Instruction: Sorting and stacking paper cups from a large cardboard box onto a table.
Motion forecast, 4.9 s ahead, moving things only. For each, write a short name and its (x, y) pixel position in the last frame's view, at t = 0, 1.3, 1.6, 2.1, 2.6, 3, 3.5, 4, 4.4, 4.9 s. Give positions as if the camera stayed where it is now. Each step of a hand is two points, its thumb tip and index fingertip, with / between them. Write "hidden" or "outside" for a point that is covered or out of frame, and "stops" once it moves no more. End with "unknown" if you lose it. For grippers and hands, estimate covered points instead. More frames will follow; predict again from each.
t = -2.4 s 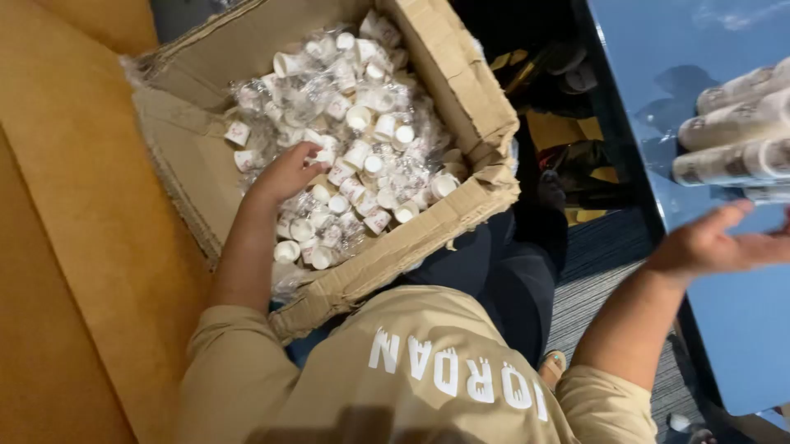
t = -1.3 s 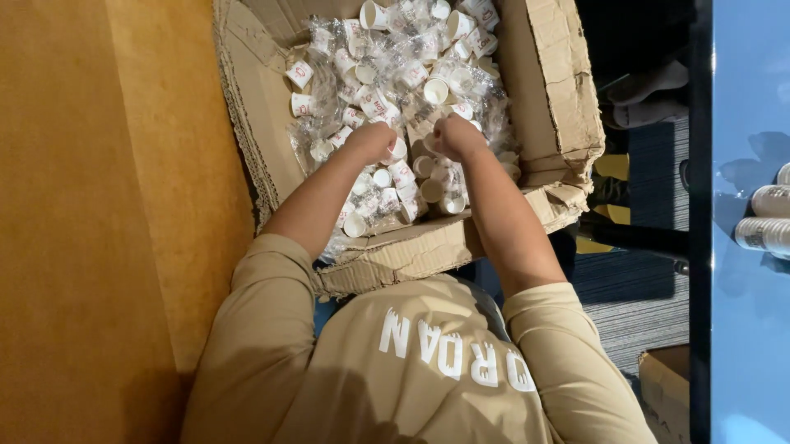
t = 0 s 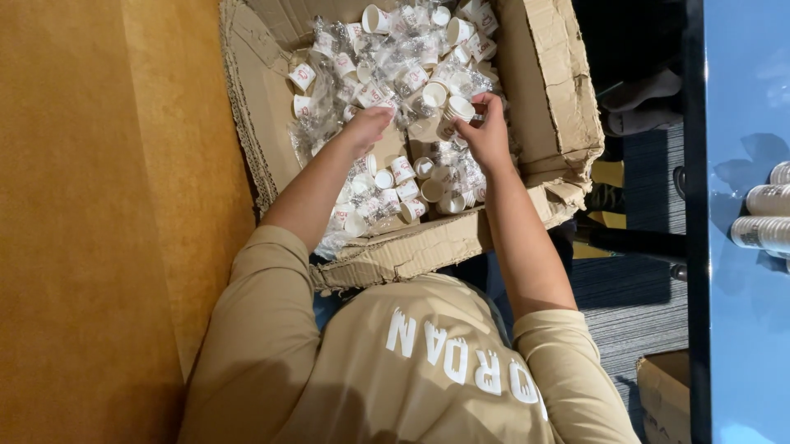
stack of white paper cups: (460, 109) (435, 122) (437, 117) (442, 117) (429, 127) (451, 122) (454, 118) (425, 146) (426, 158) (441, 130)
white paper cup with red print: hidden hidden (380, 148) (411, 160) (413, 133) hidden hidden hidden hidden hidden
white paper cup with red print: hidden hidden hidden hidden hidden (388, 182) (400, 177) (400, 130) (406, 160) hidden
left hand: (389, 114)/(393, 110) (367, 162)/(376, 161) (375, 165)/(372, 146) (411, 164)/(402, 152) (416, 145)/(408, 117) (345, 105)/(324, 86) (400, 201)/(392, 171) (389, 131)/(397, 132) (399, 163)/(408, 162) (404, 170)/(399, 166)
right hand: (453, 120)/(474, 99) (432, 136)/(443, 107) (432, 133)/(447, 104) (437, 131)/(452, 108) (427, 141)/(440, 118) (438, 136)/(454, 111) (442, 132)/(463, 105) (432, 166)/(433, 128) (427, 171)/(405, 136) (439, 157)/(447, 109)

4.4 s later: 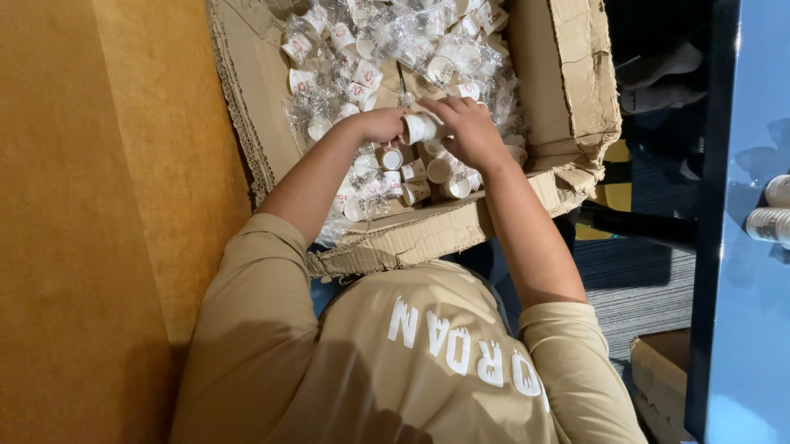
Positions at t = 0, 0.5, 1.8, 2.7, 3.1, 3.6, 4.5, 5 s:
stack of white paper cups: (442, 126) (460, 96) (499, 75) (456, 100) (460, 95) (469, 89) (509, 76) (530, 69)
short stack of paper cups: hidden hidden hidden hidden hidden hidden (414, 77) (453, 73)
left hand: (410, 130)/(419, 130) (415, 139)/(409, 134) (422, 185)/(429, 181) (441, 139)/(437, 88) (338, 150)/(313, 140) (370, 90)/(373, 105) (428, 89)/(411, 78) (458, 96)/(447, 71)
right hand: (442, 140)/(422, 99) (456, 125)/(468, 72) (478, 90)/(514, 62) (438, 127)/(467, 72) (442, 117)/(473, 71) (447, 111)/(482, 65) (484, 85)/(535, 54) (502, 76)/(560, 51)

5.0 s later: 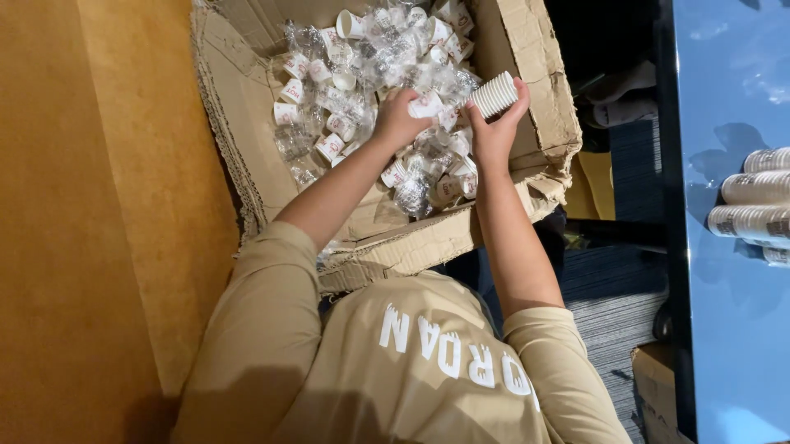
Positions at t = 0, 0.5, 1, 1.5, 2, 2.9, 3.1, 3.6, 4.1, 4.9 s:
stack of white paper cups: (492, 96) (478, 101) (444, 114) (483, 100) (473, 103) (439, 126) (461, 119) (455, 116) (409, 169) (450, 126)
short stack of paper cups: (426, 106) (401, 122) (417, 135) hidden hidden hidden hidden hidden hidden hidden
white paper cup with red print: hidden hidden hidden (396, 171) (388, 146) (405, 146) hidden hidden hidden hidden
left hand: (432, 125)/(420, 104) (386, 113)/(379, 98) (406, 120)/(426, 127) (392, 176)/(393, 158) (394, 188)/(391, 178) (424, 164)/(405, 105) (388, 140)/(382, 129) (380, 110)/(378, 110) (388, 142)/(385, 145) (375, 147)/(366, 129)
right hand: (468, 105)/(516, 78) (454, 112)/(506, 78) (438, 124)/(476, 92) (472, 106)/(529, 90) (455, 113)/(512, 85) (424, 155)/(472, 93) (438, 141)/(495, 96) (442, 134)/(506, 86) (417, 203)/(418, 155) (436, 160)/(459, 116)

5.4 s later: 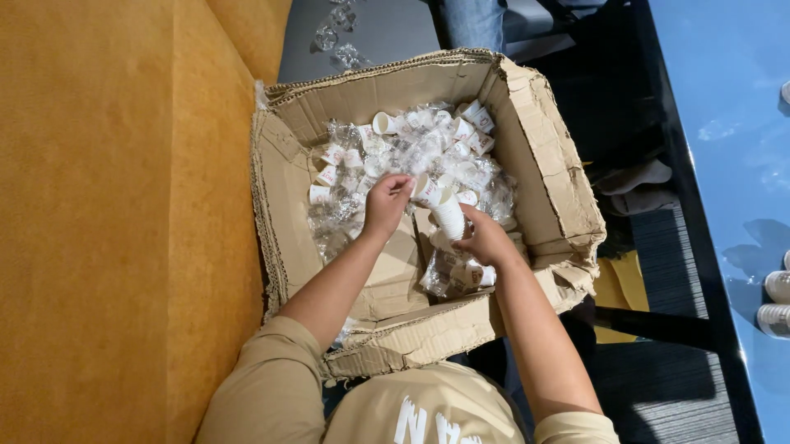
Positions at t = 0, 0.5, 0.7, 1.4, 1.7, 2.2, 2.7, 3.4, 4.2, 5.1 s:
stack of white paper cups: (449, 217) (446, 225) (444, 224) (446, 227) (445, 223) (473, 198) (474, 197) (474, 198) (474, 198) (458, 205)
short stack of paper cups: hidden hidden hidden hidden hidden hidden (417, 285) (426, 228) (426, 218) hidden
left hand: (412, 184)/(412, 182) (437, 214)/(423, 184) (431, 205)/(419, 178) (424, 195)/(415, 175) (408, 185)/(414, 177) (404, 194)/(395, 183) (416, 279)/(420, 265) (430, 236)/(418, 225) (427, 226)/(425, 212) (409, 197)/(409, 190)
right hand: (453, 247)/(450, 205) (451, 251)/(446, 212) (451, 252)/(446, 213) (452, 254)/(447, 215) (451, 252)/(448, 213) (461, 221)/(475, 193) (461, 221)/(475, 193) (462, 221)/(476, 194) (461, 221)/(475, 194) (455, 239)/(463, 202)

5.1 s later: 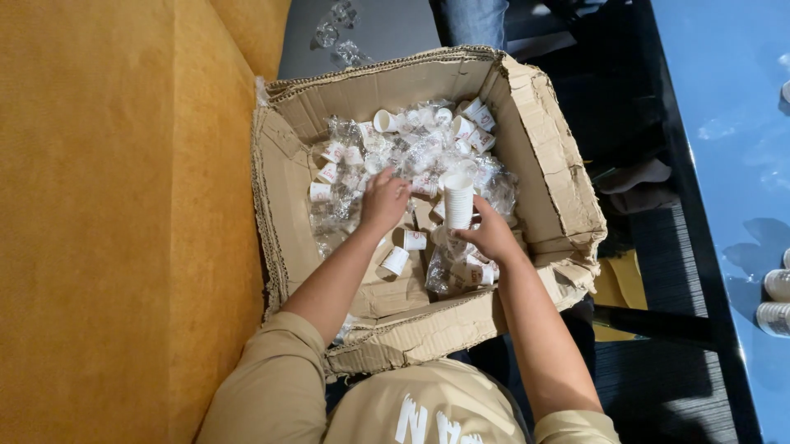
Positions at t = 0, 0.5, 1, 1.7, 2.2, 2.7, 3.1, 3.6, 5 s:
stack of white paper cups: (458, 201) (487, 185) (496, 190) (502, 183) (500, 183) (493, 186) (491, 188) (479, 197) (435, 226)
clear plastic sleeve: hidden hidden (428, 221) (444, 207) (439, 204) (441, 217) (438, 217) (438, 214) (421, 253)
left hand: (409, 192)/(409, 186) (401, 176)/(397, 170) (411, 199)/(411, 195) (439, 202)/(440, 193) (430, 220)/(435, 202) (447, 224)/(448, 201) (451, 225)/(452, 198) (450, 219)/(448, 195) (425, 194)/(435, 202)
right hand: (455, 235)/(463, 198) (470, 207)/(482, 187) (500, 205)/(490, 176) (500, 191)/(498, 177) (497, 192)/(495, 179) (486, 198)/(491, 179) (482, 200)/(492, 184) (461, 219)/(469, 186) (435, 234)/(434, 197)

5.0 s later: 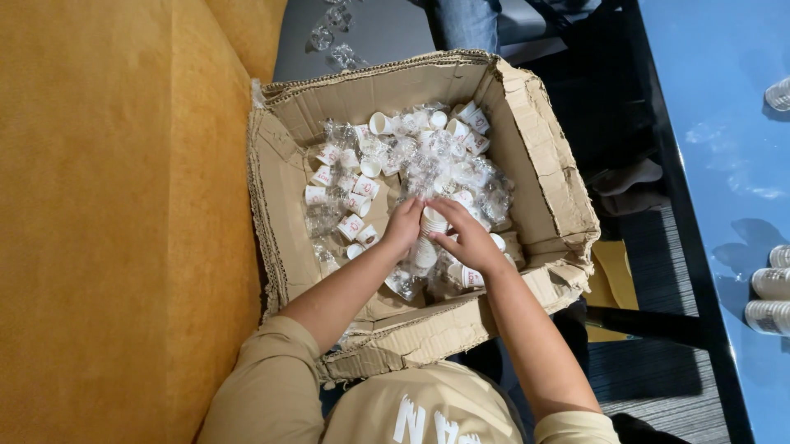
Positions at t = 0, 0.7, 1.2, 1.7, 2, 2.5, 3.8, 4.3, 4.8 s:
stack of white paper cups: (431, 229) (439, 217) (420, 251) (447, 235) (436, 259) (438, 270) (434, 256) (422, 220) (486, 217)
clear plastic sleeve: (417, 257) (416, 253) (417, 256) (444, 239) (439, 252) (441, 260) (435, 249) (422, 220) (486, 217)
left hand: (420, 198)/(430, 207) (450, 235)/(445, 213) (440, 208)/(436, 211) (421, 184)/(424, 189) (455, 222)/(450, 201) (459, 234)/(448, 208) (437, 206)/(433, 189) (405, 202)/(415, 199) (403, 198)/(415, 205)
right hand: (430, 237)/(429, 202) (459, 212)/(454, 188) (431, 247)/(429, 234) (471, 208)/(467, 204) (469, 207)/(473, 204) (464, 206)/(466, 203) (457, 221)/(457, 206) (424, 242)/(436, 210) (459, 240)/(480, 209)

